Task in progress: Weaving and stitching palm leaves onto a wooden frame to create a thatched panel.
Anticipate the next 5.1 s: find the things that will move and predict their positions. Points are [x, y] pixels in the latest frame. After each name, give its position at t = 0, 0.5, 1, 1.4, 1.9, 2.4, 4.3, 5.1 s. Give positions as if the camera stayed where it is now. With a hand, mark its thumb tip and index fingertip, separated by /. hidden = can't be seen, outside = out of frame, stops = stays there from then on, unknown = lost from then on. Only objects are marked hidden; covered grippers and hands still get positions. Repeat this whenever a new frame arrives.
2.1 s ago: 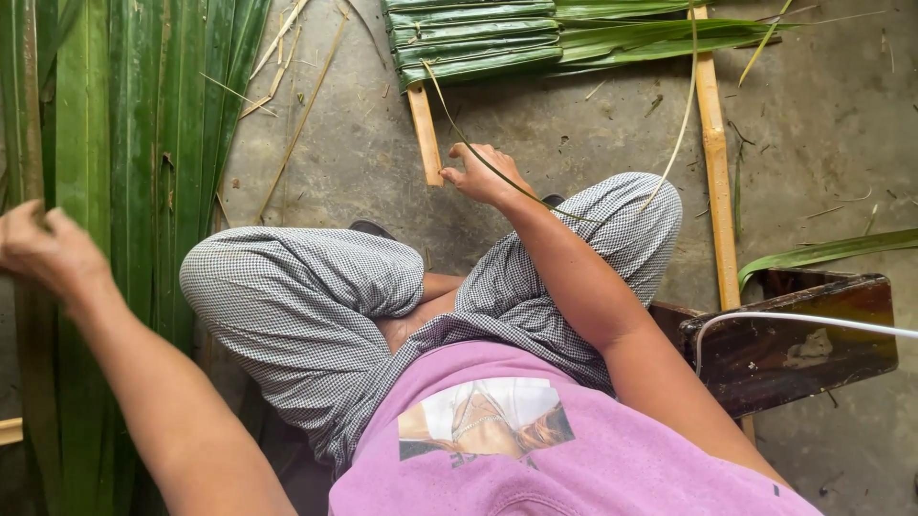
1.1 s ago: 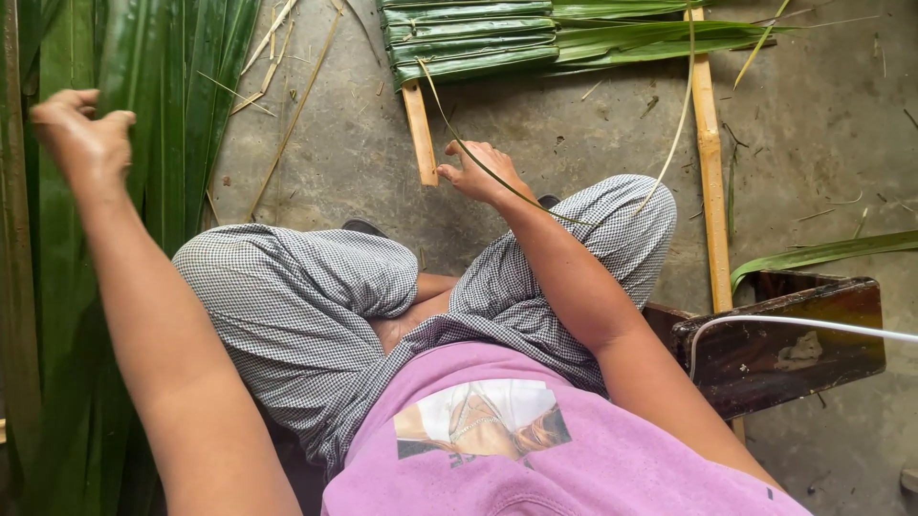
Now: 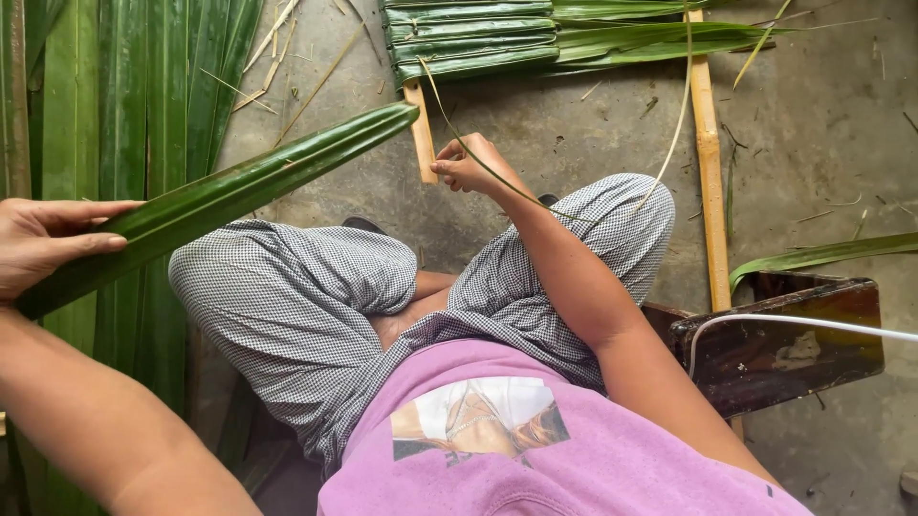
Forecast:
broad dark green palm leaf: [179, 218] [231, 160] [254, 165] [256, 164] [258, 162] [257, 162] [263, 182] [257, 173]
narrow green palm leaf: hidden hidden hidden [169, 243] [169, 224] [173, 216] hidden [119, 124]
left hand: [117, 244]/[135, 205] [217, 164]/[239, 136] [172, 116]/[142, 93] [199, 126]/[175, 125] [131, 105]/[142, 115] [180, 131]/[166, 99] outside [36, 146]/[63, 128]
right hand: [434, 170]/[439, 169] [480, 121]/[464, 121] [477, 114]/[469, 116] [477, 111]/[470, 112] [480, 112]/[473, 112] [479, 112]/[473, 111] [468, 118]/[463, 116] [473, 120]/[469, 120]

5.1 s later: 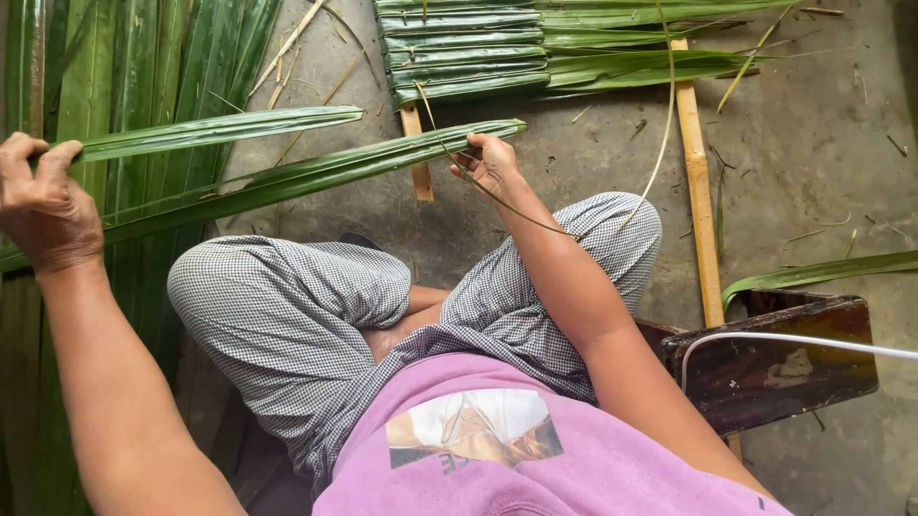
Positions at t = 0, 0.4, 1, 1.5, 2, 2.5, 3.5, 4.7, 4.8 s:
broad dark green palm leaf: [261, 189] [263, 188] [268, 188] [268, 189] [276, 168] [282, 162] [300, 148] [303, 157] [302, 158]
narrow green palm leaf: [129, 143] [113, 162] [165, 148] [230, 157] [266, 131] [295, 191] [311, 185] stops
left hand: [50, 165]/[76, 147] [31, 193]/[43, 169] [95, 163]/[117, 149] [155, 167]/[176, 157] [256, 129]/[276, 129] [404, 157]/[388, 145] [386, 109]/[391, 92] [396, 117]/[399, 103] [398, 118]/[401, 105]
right hand: [472, 137]/[468, 137] [472, 135]/[468, 135] [477, 139]/[471, 137] [478, 138]/[470, 138] [485, 122]/[480, 122] [539, 128]/[507, 133] [468, 146]/[467, 145] [473, 120]/[463, 132] [471, 120]/[464, 132]

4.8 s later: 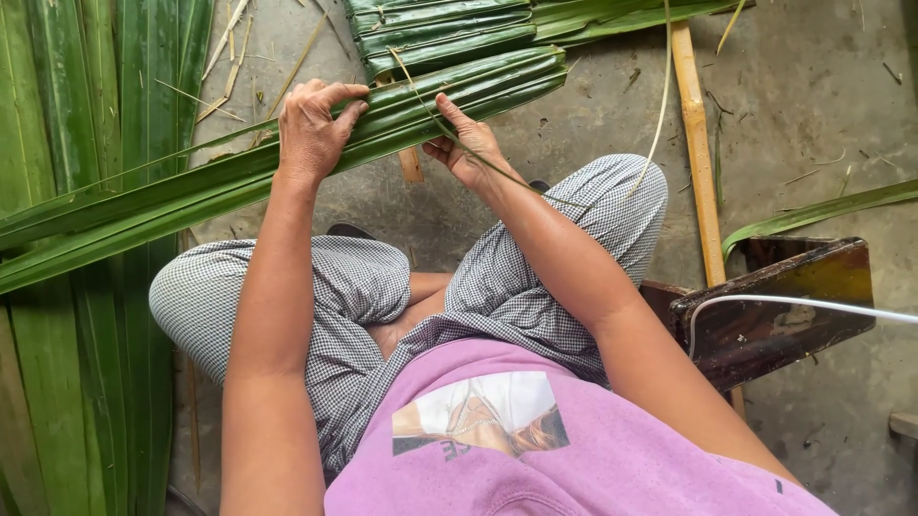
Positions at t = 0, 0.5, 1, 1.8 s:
broad dark green palm leaf: [265, 161] [261, 145] stops
narrow green palm leaf: [273, 185] [267, 168] [269, 161] [272, 162]
left hand: [362, 106]/[364, 91] [354, 100]/[356, 83] [398, 134]/[373, 81] [398, 133]/[376, 82]
right hand: [442, 100]/[436, 112] [430, 104]/[424, 109] [433, 91]/[429, 97] [428, 80]/[416, 94]

